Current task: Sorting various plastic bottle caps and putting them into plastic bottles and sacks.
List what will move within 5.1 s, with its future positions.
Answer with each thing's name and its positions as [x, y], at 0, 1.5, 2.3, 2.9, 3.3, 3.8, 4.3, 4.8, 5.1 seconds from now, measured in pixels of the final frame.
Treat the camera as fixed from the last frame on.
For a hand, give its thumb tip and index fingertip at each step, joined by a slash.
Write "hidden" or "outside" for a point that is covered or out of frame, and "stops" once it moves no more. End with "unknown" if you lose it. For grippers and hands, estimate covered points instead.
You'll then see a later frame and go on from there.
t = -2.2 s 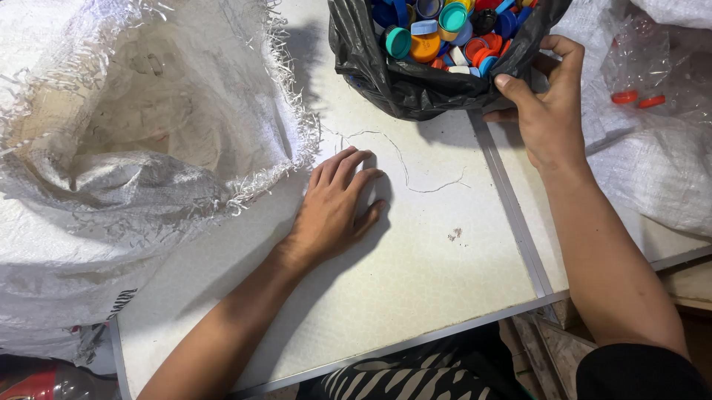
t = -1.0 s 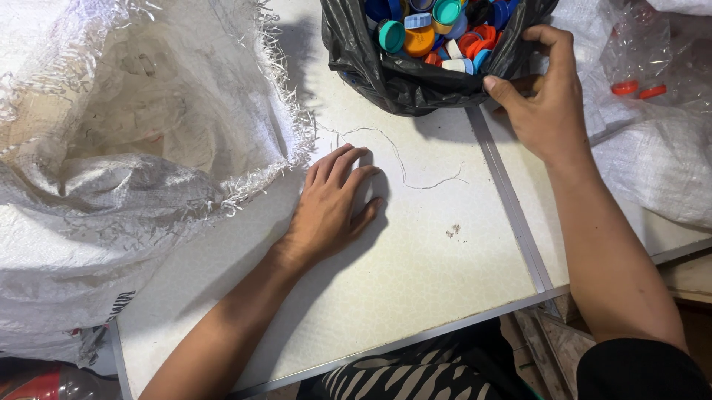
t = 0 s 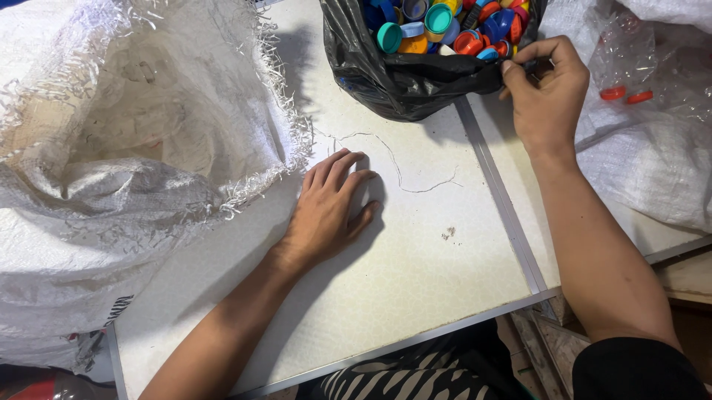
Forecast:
black plastic bag of bottle caps: [432, 53] [444, 12] stops
left hand: [373, 207]/[371, 173] [362, 199]/[354, 160] [364, 217]/[354, 190] [363, 216]/[350, 164] [369, 225]/[355, 207] [370, 224]/[361, 193] [370, 223]/[354, 209] [371, 217]/[358, 204] [371, 221]/[353, 220]
right hand: [505, 62]/[518, 58] [450, 93]/[464, 82] [212, 137]/[180, 133] [210, 150]/[174, 146] [246, 165]/[220, 158] [193, 132]/[157, 65] [187, 112]/[190, 98] [222, 120]/[227, 119] [199, 141]/[191, 124]

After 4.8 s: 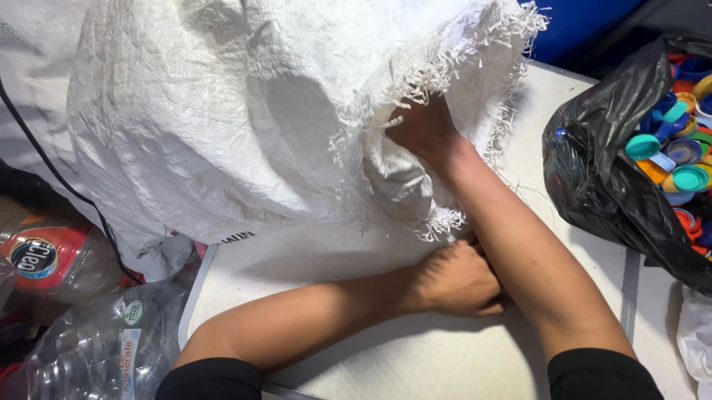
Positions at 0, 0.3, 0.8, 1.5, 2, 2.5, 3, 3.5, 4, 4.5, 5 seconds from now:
clear plastic bottle: hidden hidden hidden [526, 274] [493, 281] [493, 304] stops
left hand: [503, 304]/[488, 281] [500, 307]/[475, 290] [503, 317]/[477, 296] [506, 222]/[502, 189] [515, 267]/[520, 241] [520, 295]/[498, 264] [523, 299]/[499, 267] stops
right hand: [399, 124]/[403, 125] [389, 136]/[393, 118] [414, 123]/[421, 111] [571, 257]/[570, 239] [708, 220]/outside [678, 218]/[687, 200] outside [668, 220]/[687, 181] [685, 206]/[701, 187] [646, 203]/[669, 186] [649, 200]/[681, 177]

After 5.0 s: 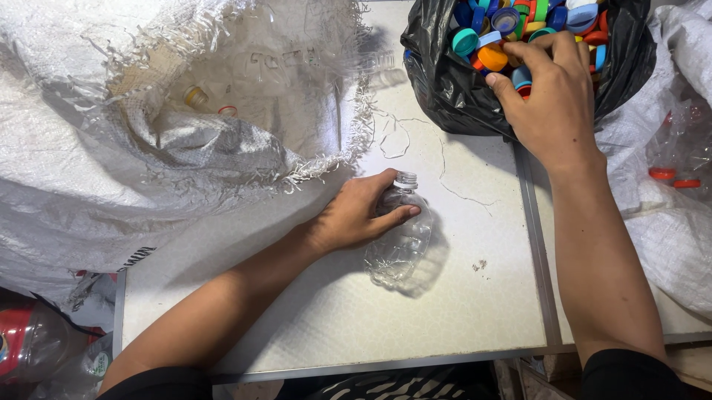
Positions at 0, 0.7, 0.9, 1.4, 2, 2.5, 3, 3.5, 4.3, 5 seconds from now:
clear plastic bottle: [399, 231] [399, 232] [399, 232] [399, 233] [400, 233] [403, 237] [404, 239] stops
orange bottle cap: [492, 57] [496, 48] [504, 41] [516, 58] [446, 108] [421, 145] [412, 171] [414, 179] [411, 184] [411, 188]
left hand: [416, 212]/[398, 192] [417, 213]/[397, 194] [417, 213]/[396, 195] [417, 214]/[398, 195] [417, 214]/[413, 164] [416, 215]/[406, 146] [416, 215]/[408, 149] [416, 216]/[408, 160] [418, 218]/[413, 171] [417, 218]/[412, 172]
right hand: [494, 83]/[511, 52] [505, 72]/[515, 53] [517, 58]/[524, 47] [534, 53]/[538, 58] [460, 98]/[470, 99] [425, 142]/[423, 124] [418, 165]/[413, 151] [421, 178]/[410, 158] [413, 191]/[401, 166] [420, 190]/[403, 166]

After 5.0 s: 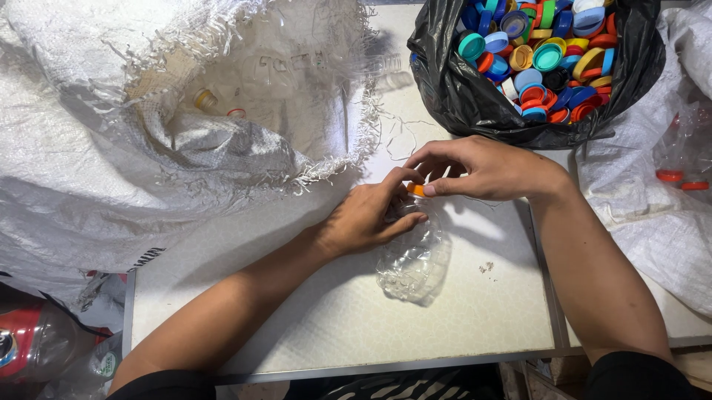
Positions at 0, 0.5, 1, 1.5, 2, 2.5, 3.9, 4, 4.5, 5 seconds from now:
left hand: [423, 220]/[417, 174] [424, 220]/[422, 180] [423, 221]/[422, 180] [423, 222]/[424, 182] [423, 223]/[422, 180] [424, 222]/[424, 181] [426, 224]/[424, 186] stops
right hand: [426, 191]/[408, 168] [425, 193]/[404, 160] [419, 194]/[402, 156] [424, 197]/[402, 163] [416, 198]/[400, 162] [422, 199]/[400, 168] [414, 203]/[401, 175] [414, 202]/[402, 174] [411, 201]/[401, 181] [406, 200]/[391, 181]

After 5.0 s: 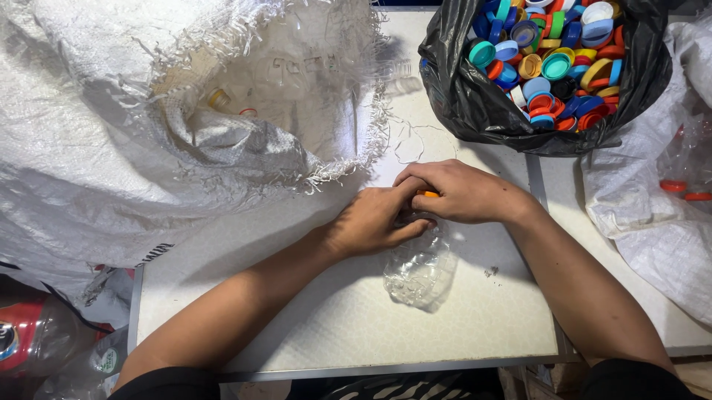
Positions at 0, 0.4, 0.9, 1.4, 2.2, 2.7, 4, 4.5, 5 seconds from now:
clear plastic bottle: [417, 252] [419, 251] [417, 246] [421, 243] [423, 237] [422, 237] [428, 235] [429, 227] [423, 229]
orange bottle cap: [428, 194] [431, 192] [433, 184] [434, 174] [497, 115] [543, 58] stops
white bottle cap: [518, 97] [518, 97] [518, 97] [518, 97] [518, 97] [518, 97] [524, 106] [526, 114] [559, 81]
left hand: [430, 227]/[428, 191] [431, 227]/[429, 185] [429, 222]/[417, 178] [431, 216]/[418, 167] [431, 213]/[429, 170] [431, 214]/[426, 176] [435, 211]/[426, 176] [435, 203]/[431, 164] [434, 205]/[426, 174]
right hand: [414, 203]/[399, 184] [415, 203]/[402, 189] [410, 191]/[395, 164] [428, 185]/[412, 153] [499, 113]/[493, 97] [565, 77]/[573, 40] [517, 114]/[523, 83] [527, 125]/[527, 94] [578, 78]/[584, 46]

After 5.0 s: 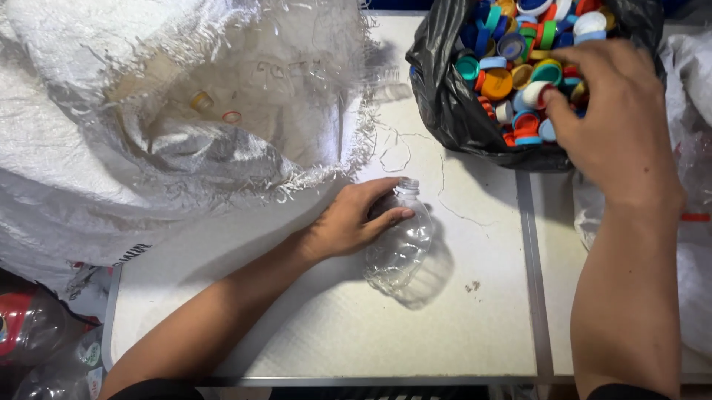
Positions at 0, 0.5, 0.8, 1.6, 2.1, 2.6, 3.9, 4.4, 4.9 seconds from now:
white bottle cap: [537, 94] [523, 102] [538, 90] [545, 78] [529, 90] [455, 144] [422, 191] [420, 191] [415, 190]
left hand: [409, 215]/[404, 182] [412, 212]/[403, 187] [411, 213]/[403, 186] [409, 217]/[402, 186] [410, 216]/[403, 186] [412, 217]/[405, 188] [406, 225]/[405, 203] [405, 225]/[407, 203] [403, 220]/[399, 198]
right hand: [554, 93]/[561, 61] [506, 120]/[518, 62] [521, 106]/[528, 77] [519, 90]/[537, 57] [510, 99]/[521, 76] [437, 167]/[436, 134] [419, 210]/[401, 179] [400, 206]/[411, 196] [401, 206]/[400, 183]

